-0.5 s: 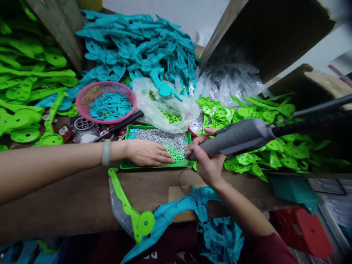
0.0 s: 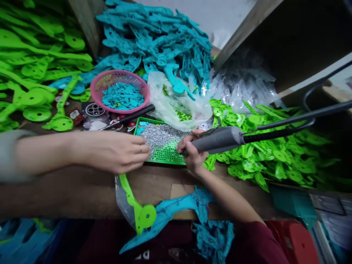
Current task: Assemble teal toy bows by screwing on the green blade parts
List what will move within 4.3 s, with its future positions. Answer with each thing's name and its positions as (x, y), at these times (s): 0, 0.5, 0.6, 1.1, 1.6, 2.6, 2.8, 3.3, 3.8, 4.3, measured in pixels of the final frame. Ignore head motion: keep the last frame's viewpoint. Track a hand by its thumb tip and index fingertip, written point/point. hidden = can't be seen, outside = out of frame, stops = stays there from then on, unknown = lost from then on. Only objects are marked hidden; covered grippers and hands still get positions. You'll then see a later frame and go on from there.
gray electric screwdriver: (217, 140) (214, 139) (233, 146) outside (213, 237) (206, 138) (209, 146) (210, 140) (212, 136) (211, 134)
teal toy bow body with green blade: (187, 202) (182, 204) (183, 204) (188, 191) (191, 188) (185, 191) (184, 192) (201, 184) (185, 191) (184, 192)
right hand: (186, 142)/(193, 133) (186, 140)/(192, 132) (193, 150)/(196, 141) (152, 259)/(154, 224) (148, 221)/(150, 209) (170, 140)/(176, 134) (171, 145)/(173, 136) unknown

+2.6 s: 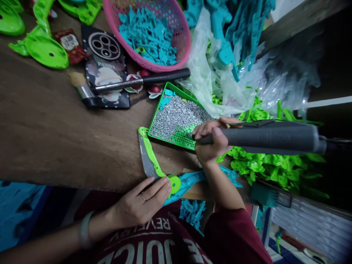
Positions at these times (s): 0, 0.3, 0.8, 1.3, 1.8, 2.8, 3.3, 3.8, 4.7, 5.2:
gray electric screwdriver: (264, 137) (276, 151) (273, 141) (270, 133) (268, 131) outside hidden outside stops
teal toy bow body with green blade: (197, 177) (196, 178) (217, 174) (198, 178) (197, 179) (188, 186) (171, 171) (161, 160) (151, 173) (162, 163)
left hand: (163, 199)/(171, 190) (160, 201)/(172, 187) (158, 202)/(166, 196) (160, 202)/(171, 188) (158, 206)/(171, 192) (161, 208)/(168, 196) (118, 216)/(129, 201) (177, 191)/(184, 178) (168, 218)/(181, 218) (180, 197)/(185, 190)
right hand: (217, 127)/(224, 121) (229, 137)/(238, 126) unknown

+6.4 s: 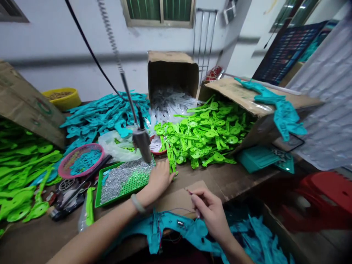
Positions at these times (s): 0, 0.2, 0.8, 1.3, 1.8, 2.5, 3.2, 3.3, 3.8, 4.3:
green blade half with round hub: (169, 155) (167, 161) (137, 231) (134, 254) (139, 247) (142, 253) (143, 262) (144, 263) stops
left hand: (171, 174)/(169, 166) (171, 169)/(169, 155) (142, 252)/(150, 240) outside (148, 252)/outside (149, 255)/outside (153, 261)/outside outside outside (156, 262)/outside
right hand: (193, 195)/(189, 198) (193, 191)/(190, 194) (157, 208)/(156, 211) (133, 250)/(134, 253) (139, 239)/(143, 243) (144, 247)/(146, 246) (145, 257)/(148, 255) (147, 258)/(149, 257) (149, 258)/(152, 257) (150, 259)/(153, 259)

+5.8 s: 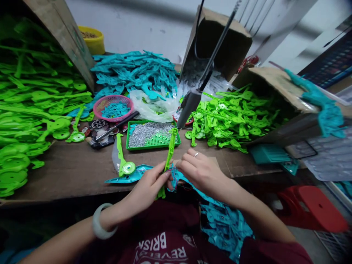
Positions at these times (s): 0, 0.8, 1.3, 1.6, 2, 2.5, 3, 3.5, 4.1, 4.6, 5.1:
green blade half with round hub: (167, 166) (167, 176) (169, 174) (168, 179) (170, 179) (171, 181) (172, 182) (172, 185) (174, 179) (176, 179) (179, 180)
left hand: (173, 173)/(175, 176) (174, 171)/(175, 185) (178, 171)/(176, 181) (178, 172)/(173, 191) (178, 176)/(174, 192) (177, 179)/(175, 193) (179, 180)/(177, 195) (179, 182)/(179, 196) (179, 178)/(175, 194) (179, 180)/(179, 192) (183, 181)/(182, 196)
right hand: (179, 169)/(177, 169) (177, 164)/(177, 165) (176, 163)/(176, 169) (179, 169)/(174, 169) (179, 171)/(175, 171) (180, 177)/(173, 174) (180, 173)/(177, 173) (183, 174)/(178, 174) (180, 178)/(174, 176) (181, 176)/(177, 176) (179, 173)/(183, 169)

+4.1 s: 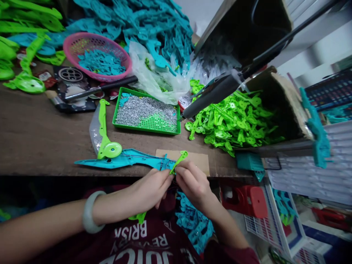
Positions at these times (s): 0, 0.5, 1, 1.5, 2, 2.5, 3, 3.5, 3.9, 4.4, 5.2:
teal toy bow body with green blade: (153, 161) (153, 161) (153, 161) (153, 161) (145, 156) (139, 151) (145, 150) (143, 152) (144, 150) (138, 152) (141, 152)
green blade half with round hub: (169, 175) (171, 175) (176, 179) (185, 177) (337, 200) (208, 171) (208, 172) (202, 171) (202, 168) (198, 167) (187, 174)
left hand: (175, 175)/(168, 191) (174, 177)/(171, 190) (181, 180)/(176, 196) (198, 173)/(192, 187) unknown
right hand: (178, 176)/(172, 173) (179, 174)/(176, 175) (180, 172)/(182, 166) (198, 166)/(191, 165) (345, 203)/(349, 192) (223, 164)/(220, 166) (225, 161)/(222, 163) (209, 160)/(208, 162) (211, 155)/(209, 159) (207, 155)/(216, 148) (156, 86)/(158, 86)

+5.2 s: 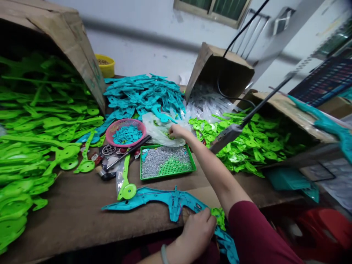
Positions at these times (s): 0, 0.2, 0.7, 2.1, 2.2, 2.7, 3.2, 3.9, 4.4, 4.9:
teal toy bow body with green blade: (167, 197) (166, 196) (167, 197) (181, 193) (179, 193) (180, 194) (178, 193) (173, 194) (176, 192) (170, 193)
green blade half with round hub: (219, 214) (219, 212) (223, 208) (229, 200) (228, 200) (229, 200) (228, 201) (226, 203) (226, 203) (224, 205)
left hand: (210, 220)/(211, 224) (210, 220)/(211, 223) (210, 220)/(212, 223) (228, 224)/(230, 226) (227, 225)/(229, 228) (228, 221)/(225, 226) (219, 213)/(215, 216) (213, 211)/(208, 215) (221, 217)/(217, 224) (208, 209)/(206, 213)
right hand: (165, 136)/(167, 134) (167, 131)/(168, 132) (194, 129)/(193, 129) (231, 204)/(227, 203) (231, 204)/(227, 203) (230, 203)/(227, 203) (228, 205)/(227, 204) (226, 208)/(227, 205) (222, 207)/(225, 205) (220, 206)/(223, 205)

